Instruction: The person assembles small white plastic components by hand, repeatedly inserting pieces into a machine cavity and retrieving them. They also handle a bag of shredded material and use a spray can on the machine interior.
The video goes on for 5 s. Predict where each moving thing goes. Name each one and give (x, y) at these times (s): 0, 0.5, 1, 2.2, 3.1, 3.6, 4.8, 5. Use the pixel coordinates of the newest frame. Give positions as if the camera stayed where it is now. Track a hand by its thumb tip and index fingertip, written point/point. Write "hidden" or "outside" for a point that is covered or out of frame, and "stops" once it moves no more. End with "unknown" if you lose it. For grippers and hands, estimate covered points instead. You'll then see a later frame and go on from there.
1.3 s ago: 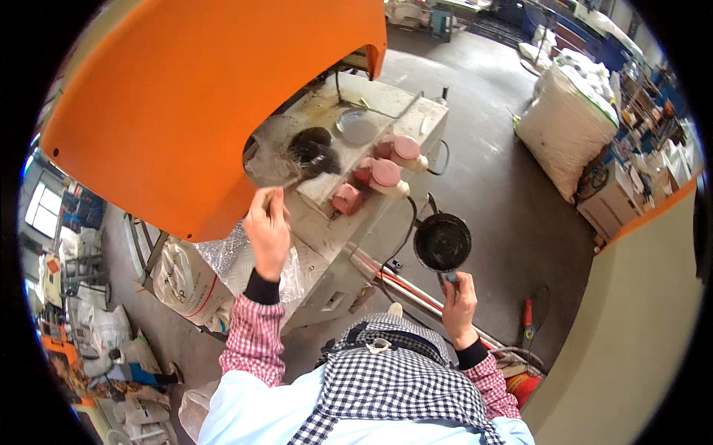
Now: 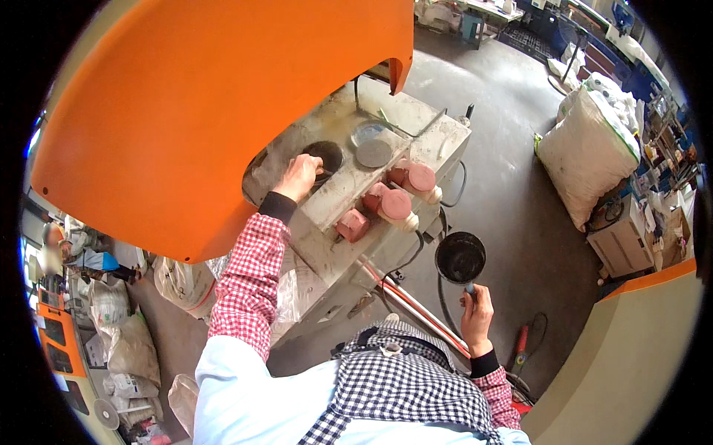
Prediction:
blue ladle cup with black greasy interior: (460, 258) (454, 258) (454, 260) (457, 264) (461, 266) (462, 263) (496, 250) (510, 241)
wooden-handled grease brush: (321, 169) (316, 171) (310, 162) (314, 168) hidden hidden (480, 245) (505, 238)
left hand: (319, 167)/(316, 165) (313, 161)/(309, 160) (320, 175)/(324, 174) (312, 162)/(311, 160) (317, 159)/(317, 146) (321, 153)/(327, 143) (464, 240)/(469, 238) (490, 243)/(487, 217)
right hand: (468, 296)/(470, 290) (467, 293)/(468, 289) (463, 295)/(466, 290) (468, 297)/(469, 293) (469, 300)/(471, 296) (470, 297)/(474, 293) (490, 288)/(495, 288) (508, 275)/(510, 277)

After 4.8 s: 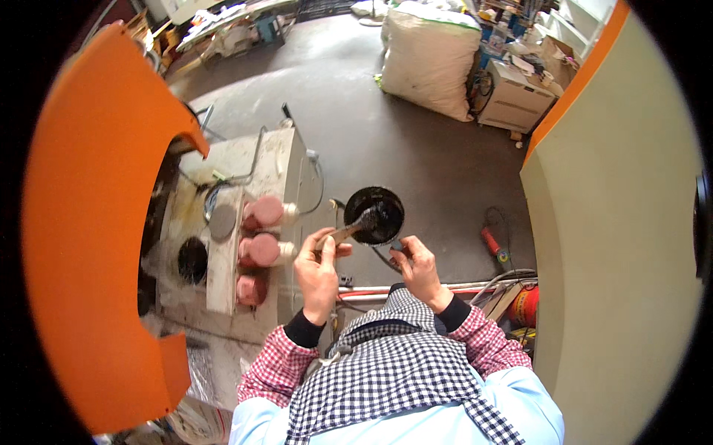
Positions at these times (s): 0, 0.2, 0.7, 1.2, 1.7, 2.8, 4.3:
blue ladle cup with black greasy interior: (374, 216) (387, 195) (450, 85) (503, 79) (563, 124) (635, 167) (662, 277)
wooden-handled grease brush: (349, 229) (369, 203) (436, 86) (496, 77) (558, 122) (634, 164) (662, 274)
left hand: (330, 237)/(335, 231) (358, 219)/(339, 200) (373, 137)/(366, 146) (387, 117)/(392, 112) (481, 80)/(481, 78) (597, 126)/(597, 126) (647, 243)/(645, 245)
right hand: (396, 251)/(400, 247) (407, 224)/(411, 223) (455, 102)/(458, 107) (503, 90)/(502, 93) (559, 129)/(557, 132) (632, 166)/(630, 168) (661, 265)/(658, 266)

